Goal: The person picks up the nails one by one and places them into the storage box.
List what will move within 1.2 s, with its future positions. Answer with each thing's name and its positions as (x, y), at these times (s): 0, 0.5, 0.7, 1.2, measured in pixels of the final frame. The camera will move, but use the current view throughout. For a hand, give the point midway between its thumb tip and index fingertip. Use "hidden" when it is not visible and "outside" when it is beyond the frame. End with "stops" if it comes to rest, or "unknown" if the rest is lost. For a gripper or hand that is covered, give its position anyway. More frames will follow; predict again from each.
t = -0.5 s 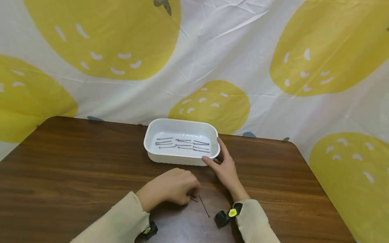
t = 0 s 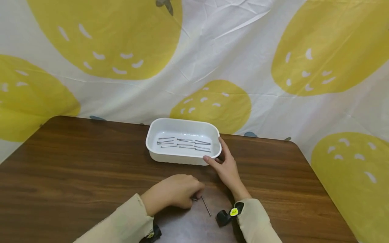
long metal nail: (194, 199) (195, 193) (197, 186) (183, 157)
left hand: (193, 195) (194, 191) (196, 189) (191, 164)

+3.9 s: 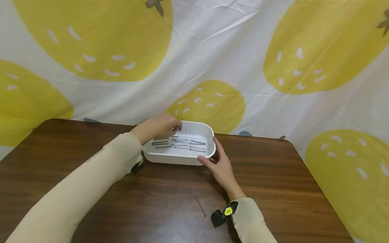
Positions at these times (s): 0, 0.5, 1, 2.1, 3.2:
left hand: (181, 132) (190, 153) (199, 187) (198, 206) (196, 175)

